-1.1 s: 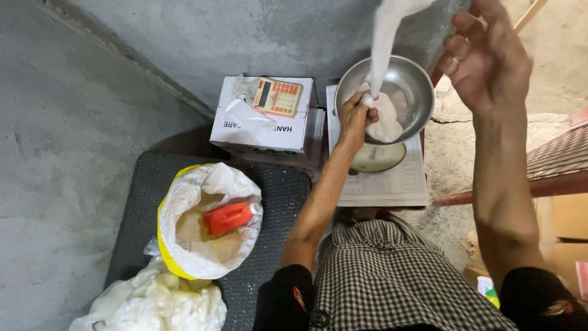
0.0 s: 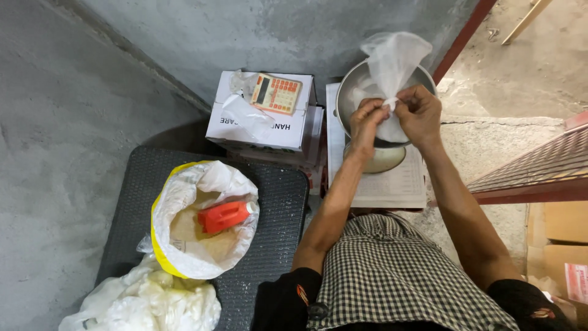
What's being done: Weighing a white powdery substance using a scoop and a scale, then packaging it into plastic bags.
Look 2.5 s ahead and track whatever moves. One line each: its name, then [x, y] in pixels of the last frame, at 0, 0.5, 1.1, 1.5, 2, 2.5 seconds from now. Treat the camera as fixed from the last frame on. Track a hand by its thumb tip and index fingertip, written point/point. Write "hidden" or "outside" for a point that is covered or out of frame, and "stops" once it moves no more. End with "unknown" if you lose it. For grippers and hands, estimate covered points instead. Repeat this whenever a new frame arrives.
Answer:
plastic bag of white powder: [391, 118] [394, 117] [399, 122] [397, 117] [368, 104] [287, 188]
left hand: [387, 106]/[388, 104] [392, 108]/[389, 101] [395, 112]/[395, 106] [399, 109]/[395, 106] [362, 124]/[357, 111] [309, 205]/[272, 183]
right hand: [396, 101]/[399, 99] [396, 102]/[399, 98] [406, 110]/[404, 101] [406, 121]/[404, 83] [389, 111]/[385, 102] unknown

